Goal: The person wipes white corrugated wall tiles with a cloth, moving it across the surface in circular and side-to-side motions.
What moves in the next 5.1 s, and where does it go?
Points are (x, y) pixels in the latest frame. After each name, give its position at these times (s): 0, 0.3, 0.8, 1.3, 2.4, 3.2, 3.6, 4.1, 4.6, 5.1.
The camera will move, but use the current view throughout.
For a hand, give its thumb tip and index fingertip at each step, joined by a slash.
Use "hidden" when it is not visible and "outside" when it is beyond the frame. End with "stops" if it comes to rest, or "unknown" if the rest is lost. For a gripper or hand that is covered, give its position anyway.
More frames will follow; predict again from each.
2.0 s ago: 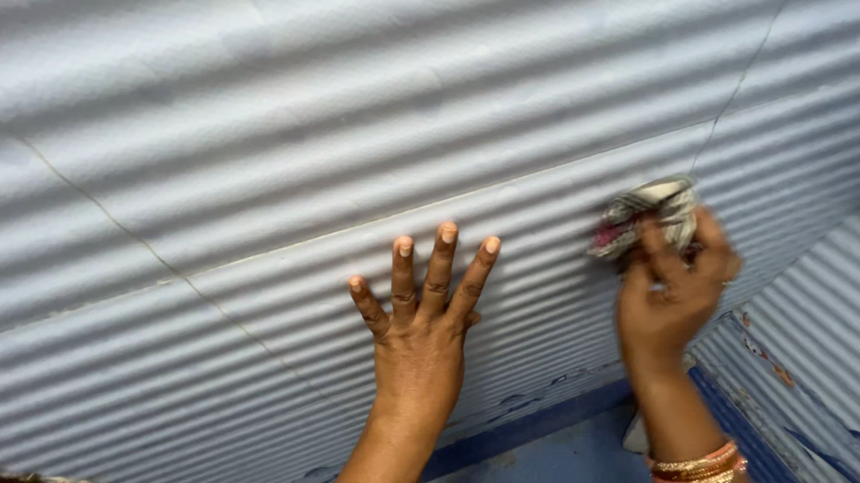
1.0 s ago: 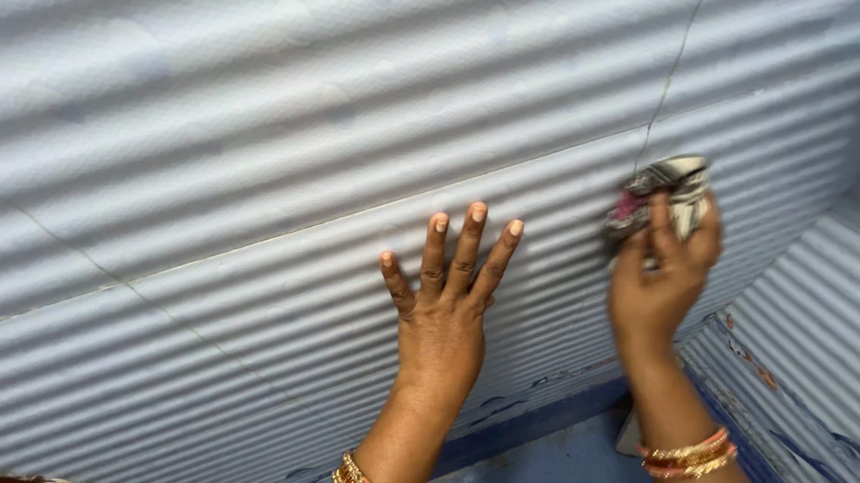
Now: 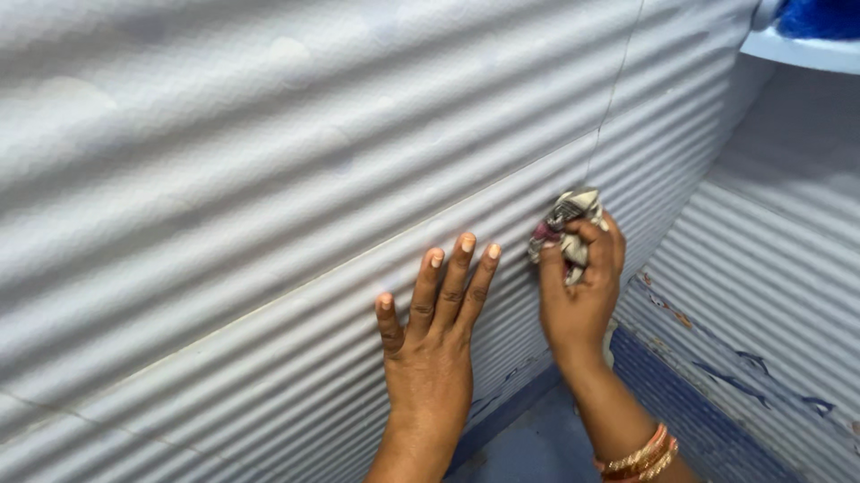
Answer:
black, white and pink patterned cloth: (568, 228) (588, 232) (565, 235) (668, 155) (701, 143) (713, 146) (611, 190) (685, 144) (534, 213) (608, 180)
left hand: (431, 321)/(495, 252) (428, 329)/(489, 264) (539, 300)/(559, 246) (590, 221)/(633, 162) (617, 207)/(639, 155) (572, 238)/(550, 184) (570, 243)/(552, 188) (529, 264)/(508, 225) (512, 273)/(487, 238) (433, 297)/(386, 274)
right hand: (550, 243)/(568, 226) (576, 237)/(598, 213) (538, 288)/(549, 242) (654, 179)/(667, 150) (682, 165)/(709, 132) (702, 160)/(723, 130) (607, 232)/(608, 191) (657, 188)/(684, 139) (533, 274)/(523, 235) (584, 231)/(581, 193)

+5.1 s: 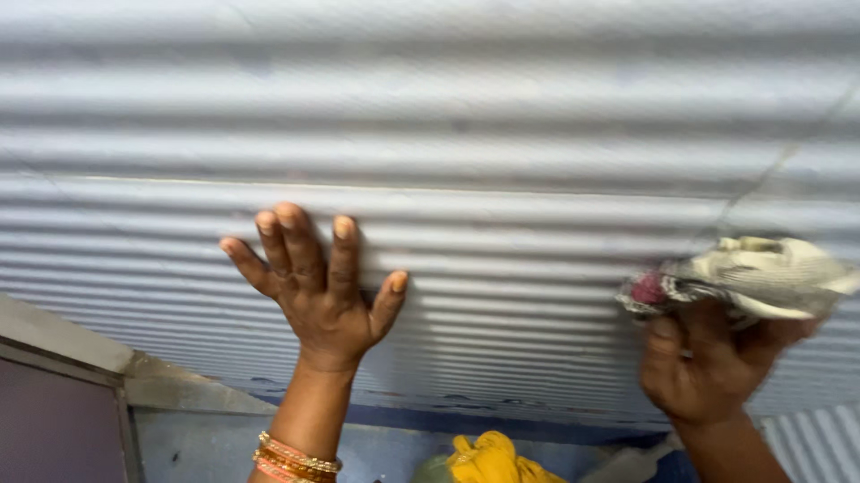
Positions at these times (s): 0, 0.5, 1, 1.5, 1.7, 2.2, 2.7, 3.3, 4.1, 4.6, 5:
black, white and pink patterned cloth: (742, 282) (503, 262) (600, 257) (462, 231) (295, 218) (411, 203) (134, 166) (236, 183) outside (236, 213) (26, 186)
left hand: (406, 274)/(345, 220) (392, 280)/(348, 228) (276, 256)/(203, 206) (227, 245)/(141, 192) (232, 252)/(155, 197) (86, 222)/outside (115, 243)/(33, 185) outside outside (18, 252)/outside (16, 247)/outside
right hand: (658, 322)/(688, 274) (455, 311)/(461, 273) (528, 288)/(558, 246) (387, 278)/(442, 216) (255, 288)/(256, 228) (376, 244)/(424, 184) (96, 237)/(98, 169) (213, 238)/(242, 165) (23, 251)/outside (206, 260)/(233, 204) (33, 259)/outside

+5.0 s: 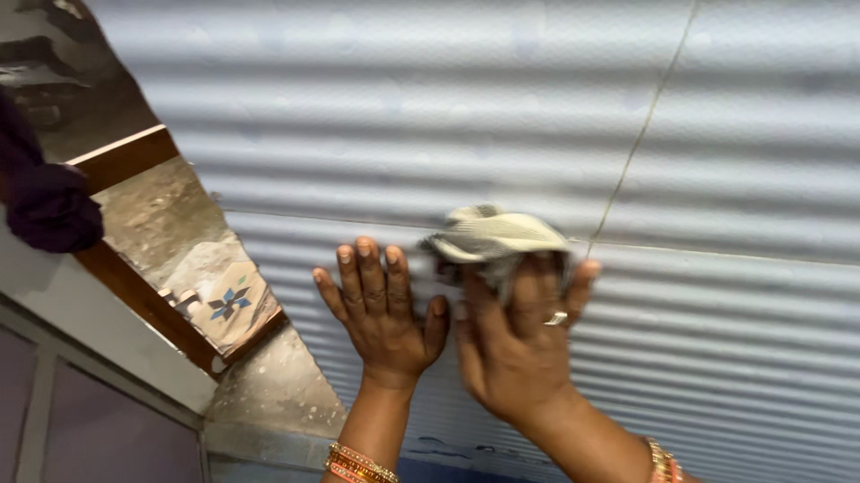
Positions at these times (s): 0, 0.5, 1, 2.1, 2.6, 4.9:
black, white and pink patterned cloth: (494, 244) (830, 220) outside (854, 163) (710, 53) hidden
left hand: (439, 298)/(391, 254) (460, 285)/(418, 240) (564, 265)/(521, 199) (538, 273)/(510, 207) (512, 265)/(499, 191) (208, 91)/outside
right hand: (464, 311)/(469, 259) (717, 273)/(790, 213) (756, 232)/outside (709, 224)/(811, 145) (658, 152)/(614, 110) unknown

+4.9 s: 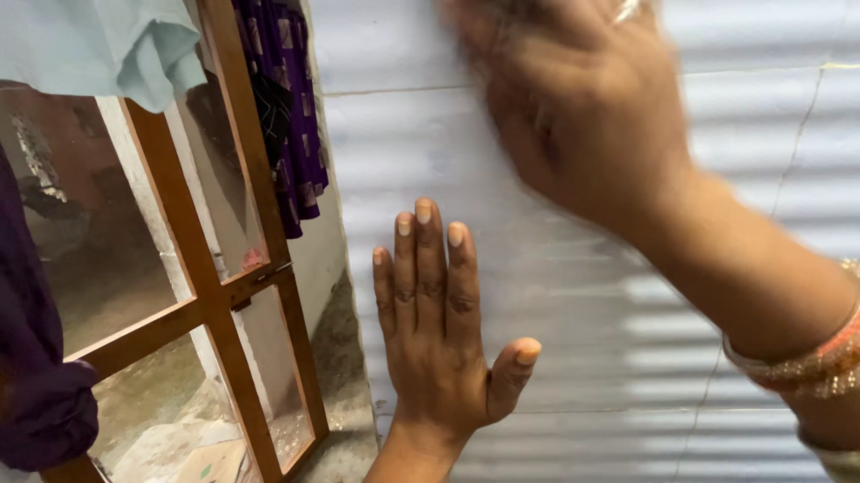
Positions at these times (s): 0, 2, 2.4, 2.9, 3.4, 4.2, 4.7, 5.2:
left hand: (533, 344)/(456, 230) (484, 298)/(411, 212) (538, 249)/(456, 135) outside outside outside outside unknown
right hand: (499, 60)/(481, 49) outside outside outside outside outside outside unknown

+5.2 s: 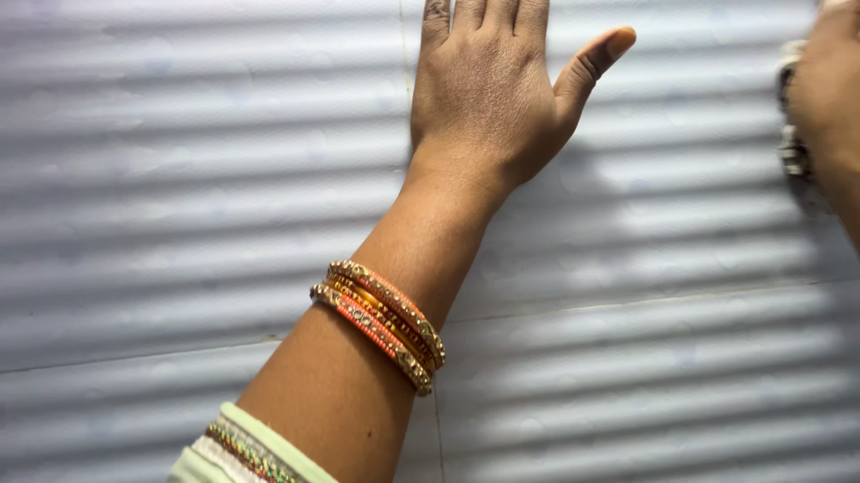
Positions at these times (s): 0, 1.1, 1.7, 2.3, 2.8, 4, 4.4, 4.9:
black, white and pink patterned cloth: hidden hidden (792, 47) outside (740, 146) (769, 214) (797, 263) (548, 258)

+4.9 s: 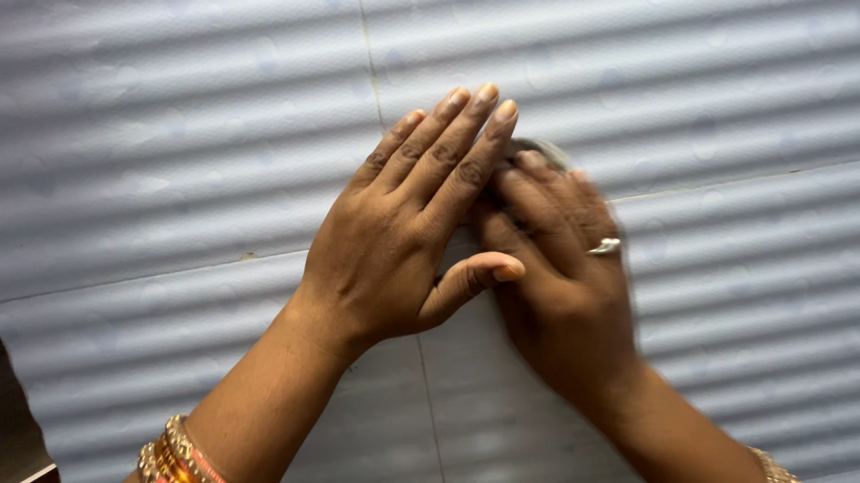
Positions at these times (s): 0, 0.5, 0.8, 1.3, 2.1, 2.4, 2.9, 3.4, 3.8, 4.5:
black, white and pink patterned cloth: (535, 158) (842, 254) (587, 218) (681, 223) (502, 306) (709, 313) (608, 356) (614, 395) (765, 400) (488, 465)
left hand: (528, 271)/(501, 110) (535, 271)/(498, 128) (524, 303)/(505, 154) (506, 325)/(494, 212) (503, 375)/(466, 259) (501, 389)/(465, 290) (511, 422)/(479, 328) outside/(588, 417) outside/(755, 408) outside
right hand: (490, 237)/(486, 189) (806, 208)/(828, 161) (554, 278)/(543, 225) (651, 295)/(642, 247) (487, 377)/(498, 326) (717, 364)/(730, 306) (610, 433)/(586, 369) (630, 470)/(605, 424) (790, 479)/(788, 414) outside/(481, 451)

